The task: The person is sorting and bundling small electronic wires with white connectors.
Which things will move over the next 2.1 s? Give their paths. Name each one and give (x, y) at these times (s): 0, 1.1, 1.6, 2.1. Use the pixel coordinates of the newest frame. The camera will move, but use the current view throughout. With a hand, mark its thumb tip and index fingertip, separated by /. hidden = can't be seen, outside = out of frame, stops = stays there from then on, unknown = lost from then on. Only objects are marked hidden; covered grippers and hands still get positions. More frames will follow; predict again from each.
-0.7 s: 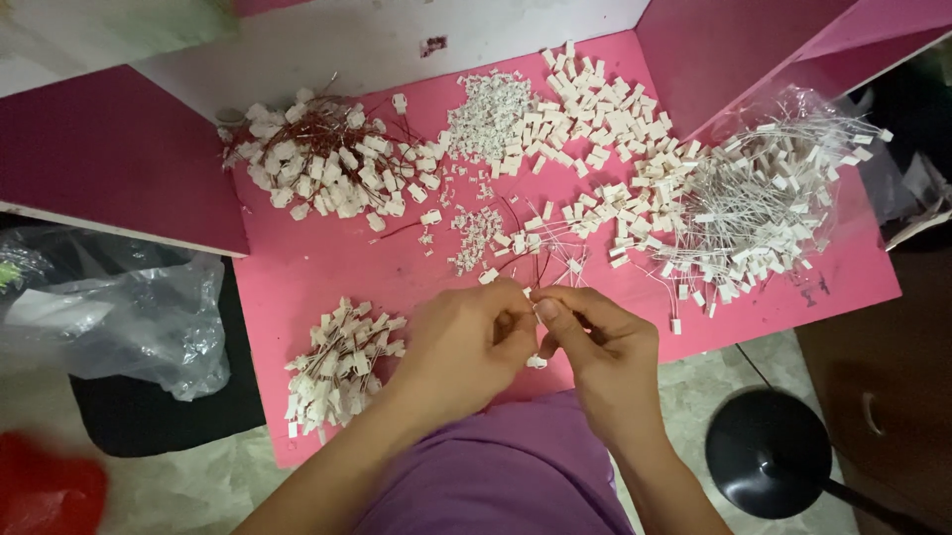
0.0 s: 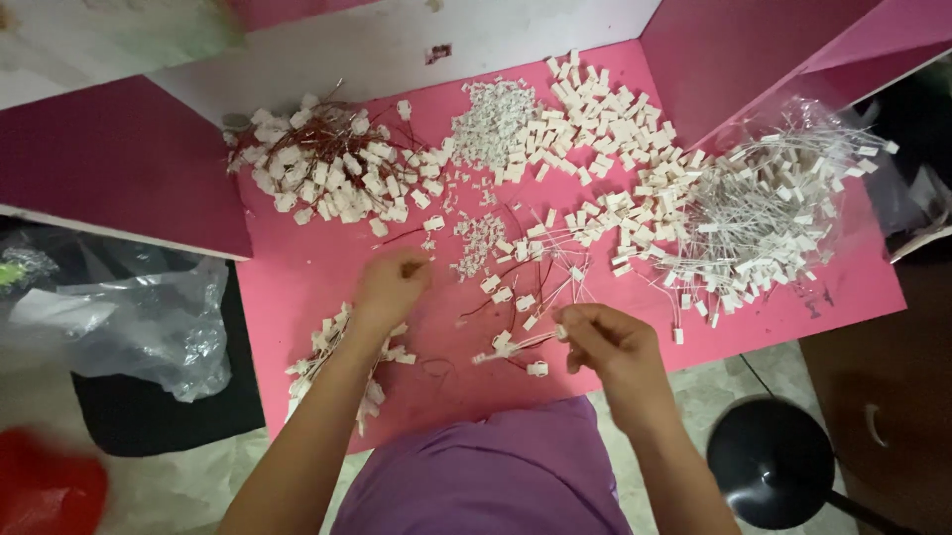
short wire assembly with white connectors: (524, 343) (521, 297) (528, 305) (527, 309)
left hand: (426, 272)/(432, 261) (536, 317)/(544, 290) (537, 315)/(541, 284) (538, 330)/(548, 294)
right hand: (569, 316)/(557, 315) (565, 291)/(559, 289) (576, 298)/(572, 294) (573, 302)/(565, 299)

